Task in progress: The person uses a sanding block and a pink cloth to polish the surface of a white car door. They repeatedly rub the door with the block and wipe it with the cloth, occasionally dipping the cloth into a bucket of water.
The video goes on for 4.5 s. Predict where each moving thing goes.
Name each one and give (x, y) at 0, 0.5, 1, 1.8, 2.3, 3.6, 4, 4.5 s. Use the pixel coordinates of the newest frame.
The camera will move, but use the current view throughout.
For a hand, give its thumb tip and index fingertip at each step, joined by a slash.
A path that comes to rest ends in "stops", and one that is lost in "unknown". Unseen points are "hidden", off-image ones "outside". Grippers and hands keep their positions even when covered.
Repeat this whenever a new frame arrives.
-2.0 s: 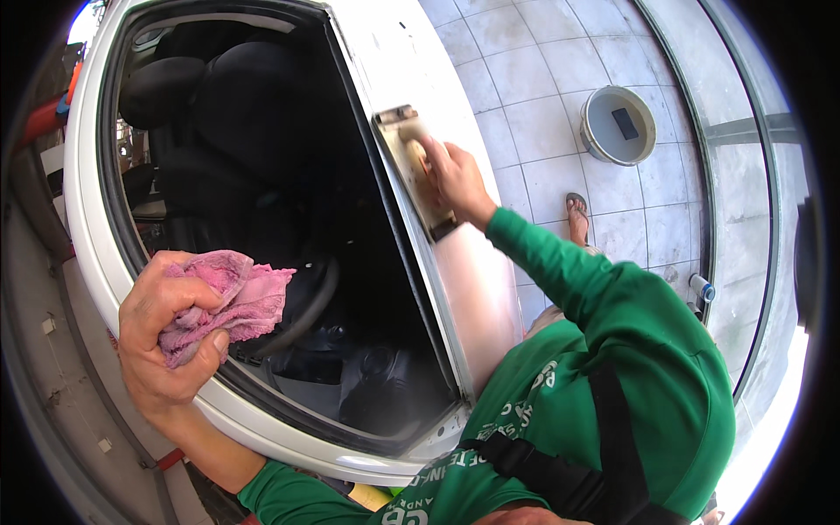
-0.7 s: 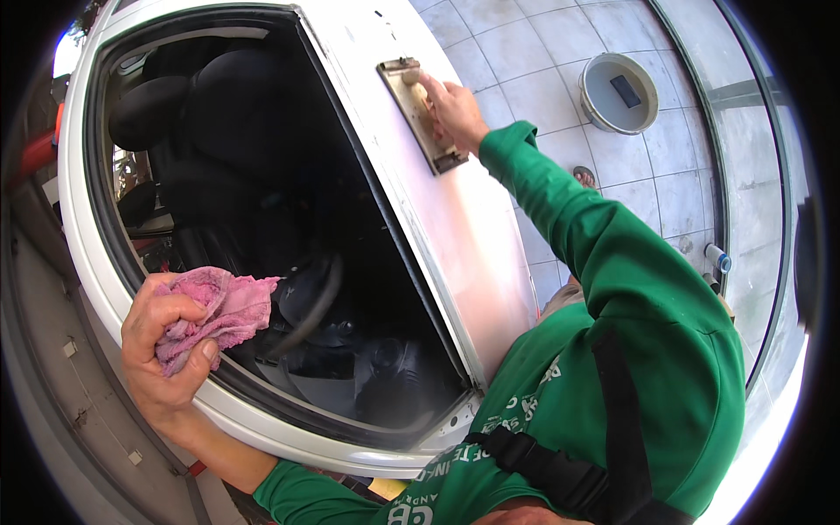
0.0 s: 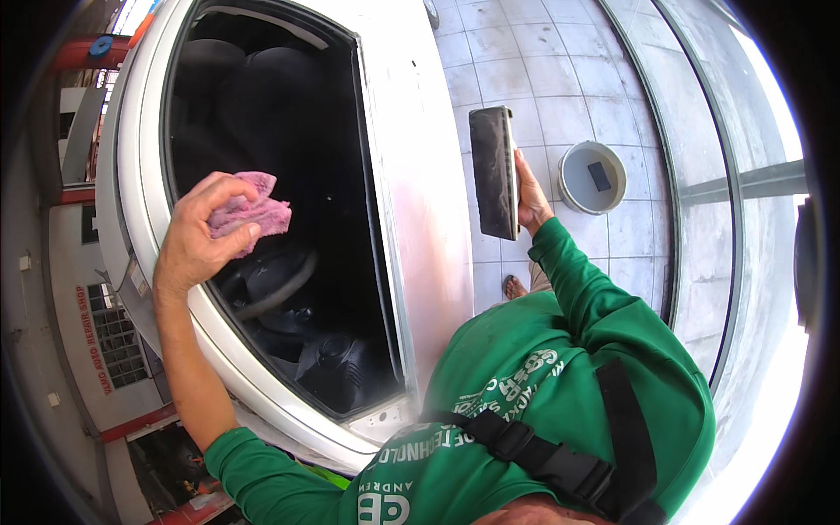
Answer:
sanding block with beige handle: (495, 173) (474, 149) (455, 70) (471, 146) (603, 199) (618, 192) (558, 148) (586, 104)
pink cloth: (249, 213) (399, 189) (434, 81) (470, 69) (574, 161) (395, 211) (407, 305) (406, 70)
left hand: (251, 225)/(248, 194) (419, 214)/(411, 171) (487, 124)/(426, 80) (511, 138)/(473, 158) (604, 194)/(604, 216) (629, 192)/(628, 208) (570, 146)/(575, 165) (596, 111)/(592, 115)
right hand: (517, 151)/(490, 151) (453, 158)/(425, 157) (454, 83)/(436, 90) (461, 89)/(470, 94) (579, 158)/(575, 169) (406, 207)/(408, 218) (403, 302)/(404, 301) (408, 66)/(412, 68)

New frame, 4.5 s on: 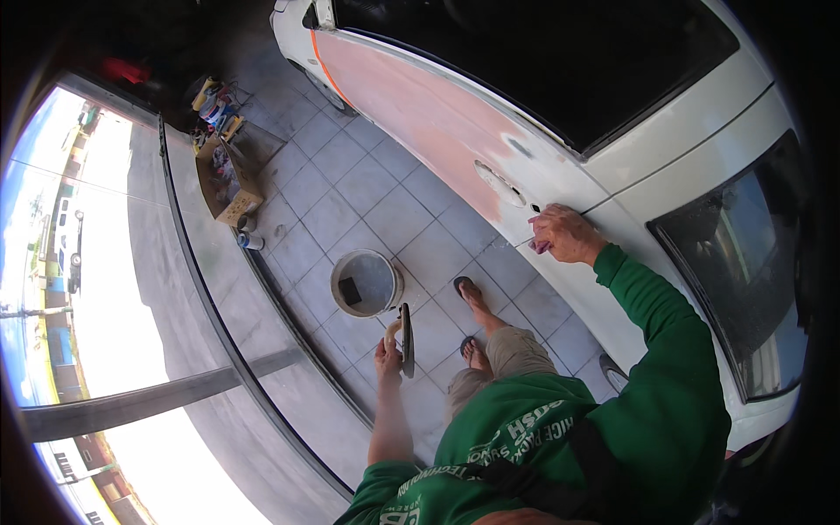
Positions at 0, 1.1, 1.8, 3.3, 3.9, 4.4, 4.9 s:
sanding block with beige handle: (404, 340) (586, 379) (492, 322) (424, 174) (429, 165) (439, 164) (440, 160)
pink cloth: (541, 239) hidden (592, 349) (508, 182) (517, 180) (522, 179) (527, 179)
left hand: (393, 338)/(395, 336) (580, 372)/(578, 375) (474, 321)/(479, 315) (410, 116)/(408, 141) (424, 108)/(414, 132) (428, 111)/(427, 133) (433, 110)/(430, 133)
right hand: (543, 244)/(538, 244) (606, 393)/(596, 389) (588, 364)/(578, 336) (510, 191)/(509, 167) (520, 189)/(516, 163) stops

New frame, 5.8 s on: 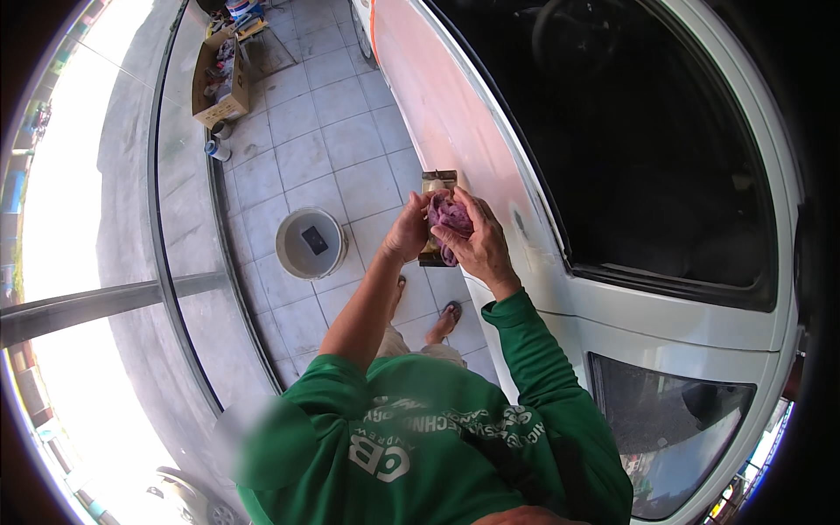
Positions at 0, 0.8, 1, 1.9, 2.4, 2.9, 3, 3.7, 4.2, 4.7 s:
sanding block with beige handle: (437, 217) (322, 278) (326, 278) (331, 282) (332, 283) (332, 282) (332, 282) (332, 285) (332, 286) (329, 294)
pink cloth: (449, 220) (322, 267) (326, 268) (332, 272) (333, 272) (334, 271) (334, 271) (334, 275) (333, 277) (329, 283)
left hand: (416, 188)/(446, 193) (322, 260)/(319, 254) (327, 261)/(325, 254) (334, 266)/(332, 257) (334, 266)/(332, 257) (334, 265)/(333, 257) (334, 266)/(332, 257) (335, 268)/(333, 261) (334, 269)/(332, 263) (332, 276)/(330, 271)
right hand: (441, 226)/(462, 187) (491, 122)/(511, 110) (491, 124)/(509, 109) (484, 119)/(506, 107) (480, 121)/(506, 104) (484, 122)/(506, 103) (485, 123)/(506, 105) (490, 123)/(507, 100) (494, 124)/(515, 97) (503, 133)/(516, 120)

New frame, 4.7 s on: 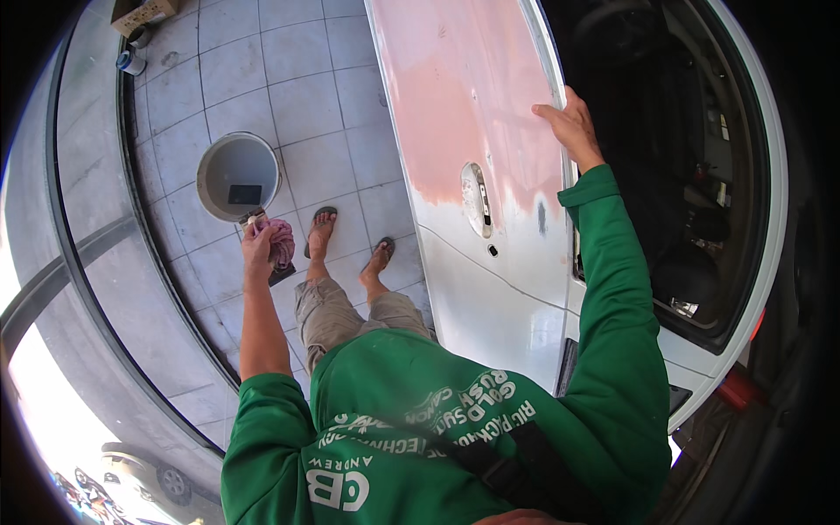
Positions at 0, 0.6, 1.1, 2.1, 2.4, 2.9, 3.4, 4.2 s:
sanding block with beige handle: (269, 248) (271, 246) (270, 249) (270, 236) (261, 229) (278, 192) (493, 159) (486, 102)
pink cloth: (277, 241) (280, 240) (280, 242) (278, 230) (271, 220) (285, 213) (315, 200) (315, 200)
left hand: (273, 226)/(269, 219) (275, 226)/(270, 218) (275, 232)/(270, 223) (273, 224)/(268, 215) (264, 212)/(259, 205) (267, 174)/(257, 165) (476, 136)/(471, 116) (479, 86)/(470, 69)
right hand: (537, 106)/(548, 94) (521, 83)/(556, 74) (532, 85)/(551, 77) (544, 97)/(553, 87) (542, 97)/(550, 85) (558, 66)/(543, 63) (584, 78)/(518, 63) (564, 65)/(517, 67)

